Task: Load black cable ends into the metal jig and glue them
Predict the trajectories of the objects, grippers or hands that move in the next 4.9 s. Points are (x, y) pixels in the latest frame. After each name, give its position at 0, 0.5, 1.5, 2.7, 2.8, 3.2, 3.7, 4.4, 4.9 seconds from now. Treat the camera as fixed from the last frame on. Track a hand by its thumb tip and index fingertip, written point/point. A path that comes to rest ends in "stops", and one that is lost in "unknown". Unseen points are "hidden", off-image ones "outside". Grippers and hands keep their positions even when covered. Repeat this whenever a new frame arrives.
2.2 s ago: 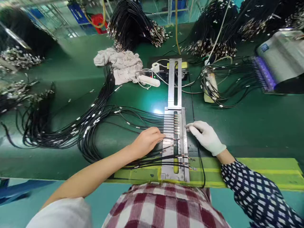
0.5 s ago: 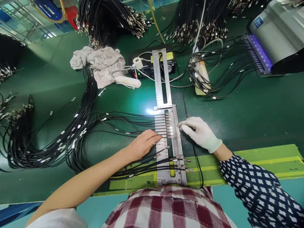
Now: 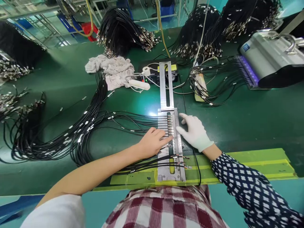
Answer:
bunch of black cables with metal ends: (143, 165) (143, 165) (131, 153) (146, 155) stops
single black cable: (167, 139) (167, 130) hidden hidden hidden hidden hidden hidden hidden
single black cable: hidden hidden hidden (165, 133) (166, 134) (156, 136) (163, 130) stops
left hand: (164, 140)/(170, 136) (165, 134)/(172, 130) (140, 155)/(138, 151) (164, 137)/(165, 133) (166, 134)/(166, 135) (141, 136)/(143, 135) (157, 131)/(162, 130) (156, 131)/(163, 129) (154, 133)/(163, 130)
right hand: (176, 126)/(179, 114) (174, 117)/(173, 111) (186, 125)/(185, 118) (173, 134)/(170, 131) (172, 136)/(170, 133) (176, 127)/(173, 126) (180, 122)/(177, 122) stops

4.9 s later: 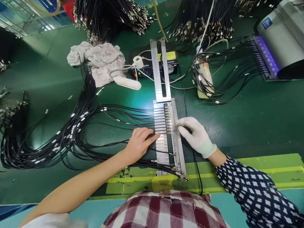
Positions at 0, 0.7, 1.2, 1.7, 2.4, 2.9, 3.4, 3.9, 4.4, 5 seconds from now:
bunch of black cables with metal ends: (143, 163) (143, 163) (143, 163) (143, 163) (143, 163) (143, 163) (143, 163) (146, 162) (146, 164) (149, 167)
single black cable: hidden hidden hidden hidden (131, 147) (164, 140) (163, 139) (161, 141) stops
left hand: (151, 138)/(161, 134) (151, 142)/(157, 140) (149, 140)/(157, 137) (149, 140)/(158, 137) (125, 149)/(127, 150) (157, 142)/(162, 141) (156, 146)/(164, 141) (153, 161)/(156, 158) (150, 158)/(152, 158) (152, 151)/(155, 151)
right hand: (180, 126)/(176, 127) (181, 131)/(178, 131) (183, 140)/(172, 135) (183, 139)/(171, 135) (182, 139)/(172, 135) (183, 139)/(172, 131) (183, 138)/(173, 131) (183, 142)/(173, 135) stops

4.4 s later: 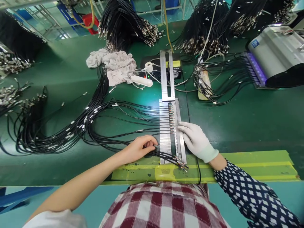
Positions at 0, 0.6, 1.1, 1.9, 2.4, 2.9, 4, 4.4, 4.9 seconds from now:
bunch of black cables with metal ends: (151, 152) (154, 154) (154, 154) (154, 154) (154, 154) (154, 154) (151, 154) (142, 165) (156, 156)
single black cable: hidden hidden hidden hidden (157, 147) (169, 140) (165, 139) (165, 139) hidden
single black cable: hidden hidden hidden hidden hidden hidden hidden (163, 157) (166, 144)
left hand: (155, 148)/(156, 148) (156, 142)/(158, 143) (157, 138)/(161, 136) (155, 140)/(163, 136) (152, 148)/(154, 149) (164, 141)/(168, 142) (154, 156)/(156, 152) (141, 165)/(141, 167) (151, 145)/(161, 139)
right hand: (184, 134)/(177, 128) (184, 133)/(178, 128) (184, 133)/(178, 128) (187, 139)/(177, 136) (184, 138)/(177, 135) (185, 137)/(177, 135) (184, 136)/(177, 132) stops

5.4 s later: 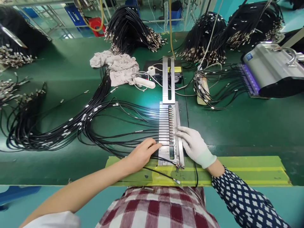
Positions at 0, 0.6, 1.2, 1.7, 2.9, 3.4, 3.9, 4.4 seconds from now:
single black cable: hidden hidden (166, 159) (164, 147) (165, 146) (164, 144) stops
single black cable: hidden hidden hidden (164, 160) (164, 160) (168, 155) (163, 150) (166, 146)
left hand: (151, 147)/(162, 145) (155, 145)/(164, 143) (157, 155)/(161, 153) (153, 147)/(158, 146) (158, 151)/(164, 148) (162, 154)/(162, 154) (158, 154)/(163, 153) (158, 149)/(168, 150)
right hand: (182, 138)/(176, 134) (183, 138)/(176, 134) (183, 139)/(176, 134) (183, 140)/(175, 136) (183, 139)/(176, 136) (178, 157)/(180, 158) (185, 141)/(181, 139) (187, 138)/(182, 138)

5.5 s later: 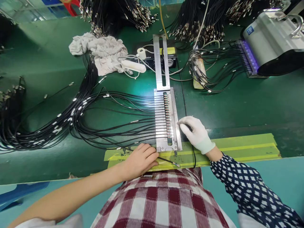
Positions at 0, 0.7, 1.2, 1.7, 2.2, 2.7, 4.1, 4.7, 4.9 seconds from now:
single black cable: (165, 160) (162, 138) (162, 138) (164, 143) hidden hidden hidden hidden hidden
bunch of black cables with white labels: (198, 72) (198, 72) (198, 72) (203, 63) (276, 77) (265, 87) (194, 75) stops
tape-wrapped pen holder block: (199, 74) (199, 74) (199, 74) (199, 74) (199, 74) (200, 93) (210, 100) (238, 75) (238, 75)
glue dispenser pen with tube: (195, 51) (195, 51) (195, 51) (195, 51) (195, 51) (225, 53) (295, 101) (248, 100) (227, 82)
left hand: (158, 162)/(158, 157) (146, 142)/(158, 140) (150, 142)/(159, 140) (157, 143)/(165, 142) (200, 92)/(198, 82) (195, 103)/(195, 80) (205, 117)/(205, 87) (209, 90)/(209, 81) (164, 88)/(165, 89)
right hand: (181, 124)/(178, 126) (181, 124)/(178, 126) (181, 123)/(178, 125) (191, 88)/(200, 70) (292, 69)/(282, 71) (289, 82)/(276, 84) outside (283, 85)/(243, 97) (223, 77)/(216, 87)

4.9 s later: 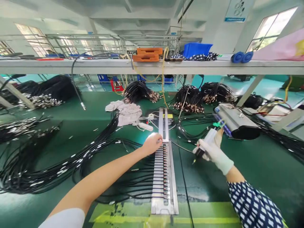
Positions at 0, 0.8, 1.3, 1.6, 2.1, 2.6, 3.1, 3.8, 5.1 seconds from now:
glue dispenser pen with tube: (207, 141) (191, 153) (190, 158) stops
left hand: (162, 141)/(163, 142) (157, 147)/(157, 143) stops
right hand: (199, 140)/(198, 145) (173, 146)/(174, 145) (172, 149)/(170, 145) stops

